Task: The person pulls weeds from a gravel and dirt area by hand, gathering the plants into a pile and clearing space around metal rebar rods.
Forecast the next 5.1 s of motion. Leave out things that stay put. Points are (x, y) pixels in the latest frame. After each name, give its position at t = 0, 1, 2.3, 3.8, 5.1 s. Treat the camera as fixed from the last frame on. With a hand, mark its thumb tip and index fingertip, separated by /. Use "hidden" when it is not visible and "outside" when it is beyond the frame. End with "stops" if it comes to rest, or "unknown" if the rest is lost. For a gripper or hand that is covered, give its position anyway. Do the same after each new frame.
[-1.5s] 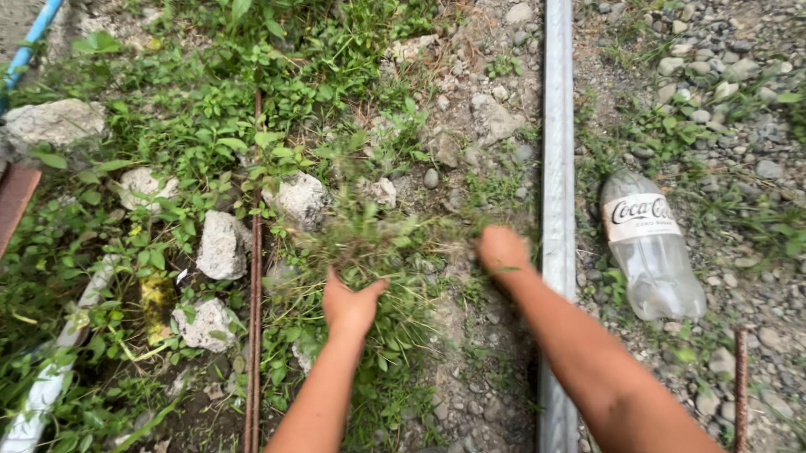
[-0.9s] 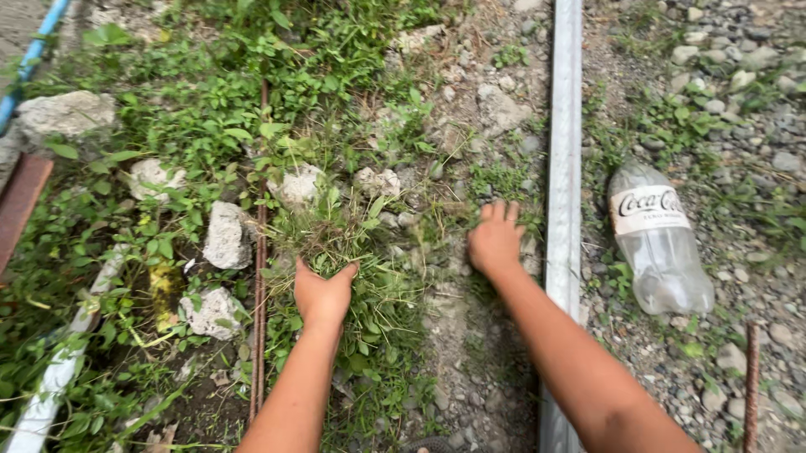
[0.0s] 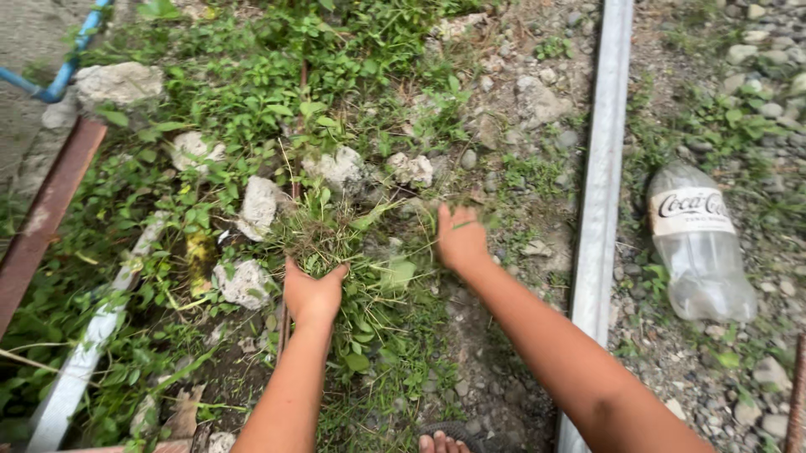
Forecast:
bundle of leafy green weeds: (330, 252) (246, 202) (391, 204) (444, 259) (373, 292)
left hand: (344, 267)/(284, 257) (265, 235)/(200, 214) (403, 225)/(364, 201) (448, 276)/(402, 254) (374, 303)/(325, 299)
right hand: (434, 219)/(442, 217) (431, 215)/(436, 200) (549, 151)/(545, 150) (498, 298)/(503, 252) (448, 234)/(455, 206)

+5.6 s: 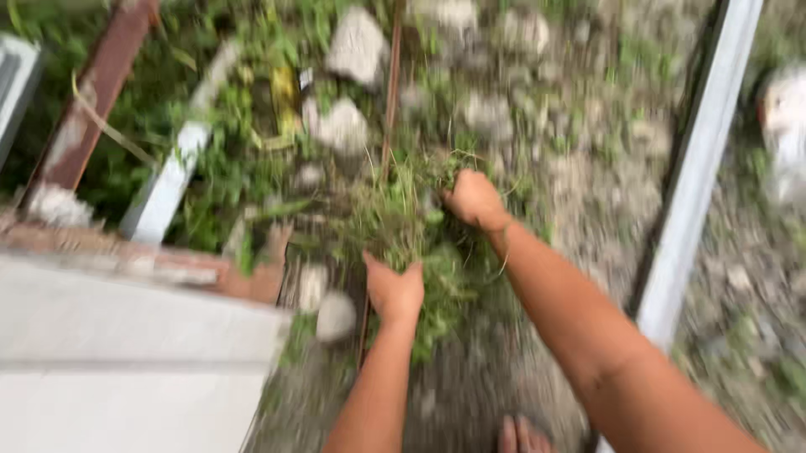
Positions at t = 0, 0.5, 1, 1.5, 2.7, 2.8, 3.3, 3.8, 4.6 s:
bundle of leafy green weeds: (403, 233) (480, 244) (628, 363) outside outside outside outside hidden outside
left hand: (418, 259)/(358, 250) (488, 266)/(425, 242) (626, 424)/(584, 353) outside outside outside outside unknown
right hand: (443, 193)/(461, 192) (512, 227)/(521, 235) (657, 414)/(622, 376) outside outside outside outside unknown

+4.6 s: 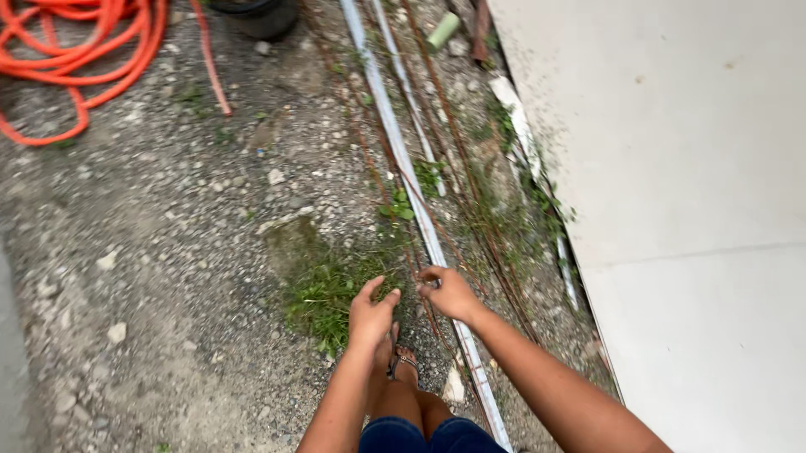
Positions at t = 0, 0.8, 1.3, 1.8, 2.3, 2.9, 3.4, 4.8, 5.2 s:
bunch of thin grassy weeds: hidden hidden hidden hidden hidden hidden (521, 245) (530, 221) (522, 249)
rusty rebar rod: hidden hidden hidden hidden (450, 201) (450, 201) (450, 201) (516, 232) (518, 238)
left hand: (397, 296)/(381, 281) (475, 253)/(465, 246) (514, 276)/(496, 266) (545, 273)/(531, 266) (533, 257)/(518, 252) (531, 283)/(520, 277) (512, 266)/(512, 256) (503, 267)/(487, 260) (506, 266)/(489, 260)
right hand: (417, 291)/(420, 276) (510, 247)/(511, 240) (566, 272)/(564, 260) (588, 254)/(585, 243) (559, 247)/(559, 239) (534, 276)/(531, 268) (518, 281)/(516, 274) (549, 220)/(552, 227) (508, 262)/(516, 253)

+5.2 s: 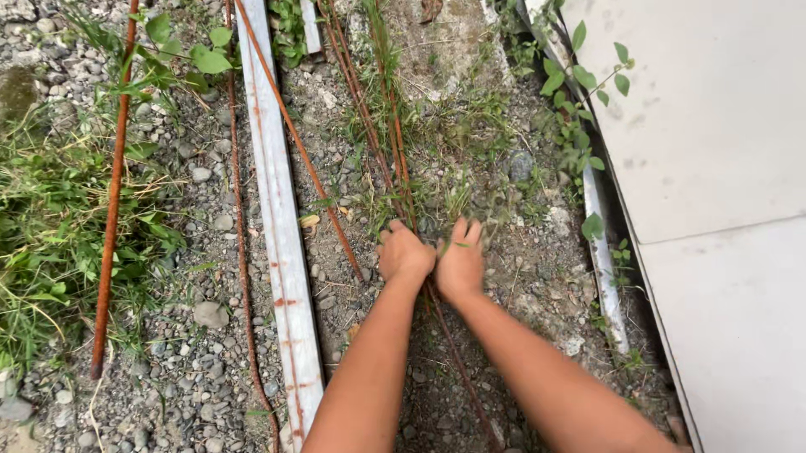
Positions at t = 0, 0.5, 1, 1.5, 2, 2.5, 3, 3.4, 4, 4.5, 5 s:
bunch of thin grassy weeds: (463, 204) (494, 229) (530, 276) (521, 256) (518, 113) (522, 127) (504, 86) (474, 112) (473, 146) (439, 118) (459, 126)
rusty rebar rod: (397, 132) (450, 167) (450, 167) (416, 145) (411, 93) (411, 93) (411, 93) (411, 93) (411, 93) (384, 95) (381, 103)
left hand: (432, 246)/(396, 230) (465, 222)/(470, 182) (481, 292)/(483, 285) (460, 272)/(464, 268) (477, 243)/(480, 222) (474, 188)/(472, 153) (459, 183)/(456, 158) (457, 182)/(451, 163) (452, 206)/(452, 166) (403, 199)/(373, 169) (404, 197)/(373, 174)
right hand: (439, 237)/(458, 217) (499, 251)/(499, 249) (515, 322)/(513, 302) (514, 277)/(510, 280) (530, 134)/(543, 129) (541, 166)/(543, 169) (515, 98)/(523, 92) (478, 167)/(476, 139) (487, 183)/(482, 168) (440, 151)/(428, 130) (437, 142)/(449, 142)

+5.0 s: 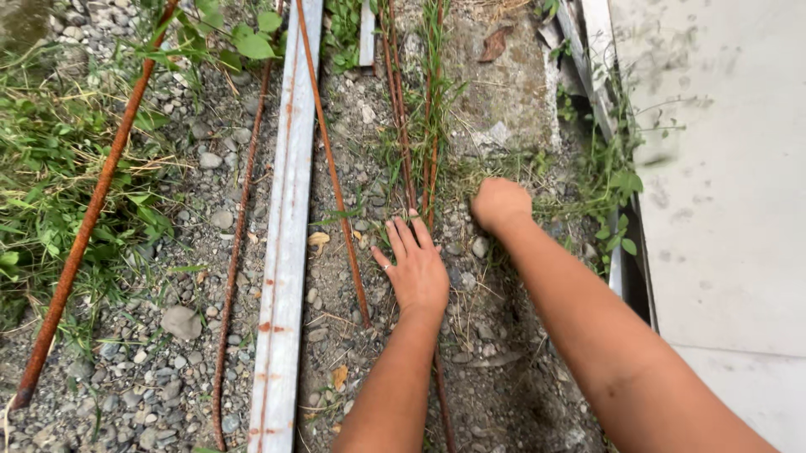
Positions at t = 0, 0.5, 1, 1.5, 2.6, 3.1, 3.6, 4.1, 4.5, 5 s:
bunch of thin grassy weeds: (510, 182) (516, 249) (570, 325) (465, 160) (448, 216) (617, 312) (453, 202) (458, 191) (485, 260) (537, 253)
rusty rebar rod: (435, 138) (435, 156) (428, 159) (408, 129) (399, 141) (426, 198) (458, 242) stops
left hand: (437, 245)/(410, 212) (426, 246)/(405, 211) (404, 249)/(397, 231) (409, 249)/(378, 209) (406, 252)/(379, 217) (418, 291)/(391, 246) (433, 291)/(408, 243) (428, 281)/(404, 235) (435, 265)/(410, 255) (403, 247)/(400, 229)
right hand: (481, 192)/(491, 194) (472, 260)/(488, 260) (568, 362)/(576, 343) (476, 184)/(495, 170) (445, 244)/(445, 222) (619, 313)/(617, 315) (452, 239)/(456, 217) (461, 214)/(467, 201) (476, 279)/(477, 266) (494, 268)/(497, 257)

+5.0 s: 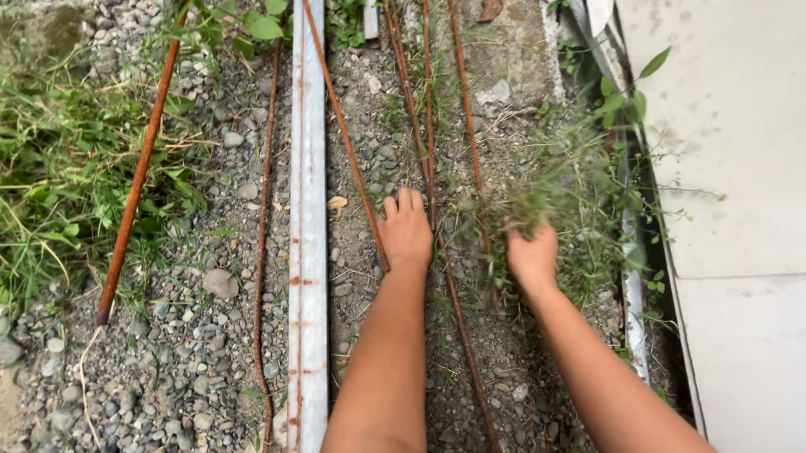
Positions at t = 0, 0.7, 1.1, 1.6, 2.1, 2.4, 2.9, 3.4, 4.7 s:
bunch of thin grassy weeds: (548, 208) (531, 221) (534, 229) (534, 257) (312, 250) (21, 348) outside outside outside
left hand: (417, 215)/(413, 199) (409, 200)/(403, 200) (408, 226)/(411, 223) (427, 322)/(420, 324) (253, 313)/(259, 320) outside outside outside (359, 141)/(361, 115)
right hand: (507, 226)/(509, 216) (486, 253)/(487, 244) (487, 255)/(489, 246) (491, 280)/(495, 273) (281, 280)/(287, 267) outside outside outside/(39, 303) (461, 72)/(468, 63)

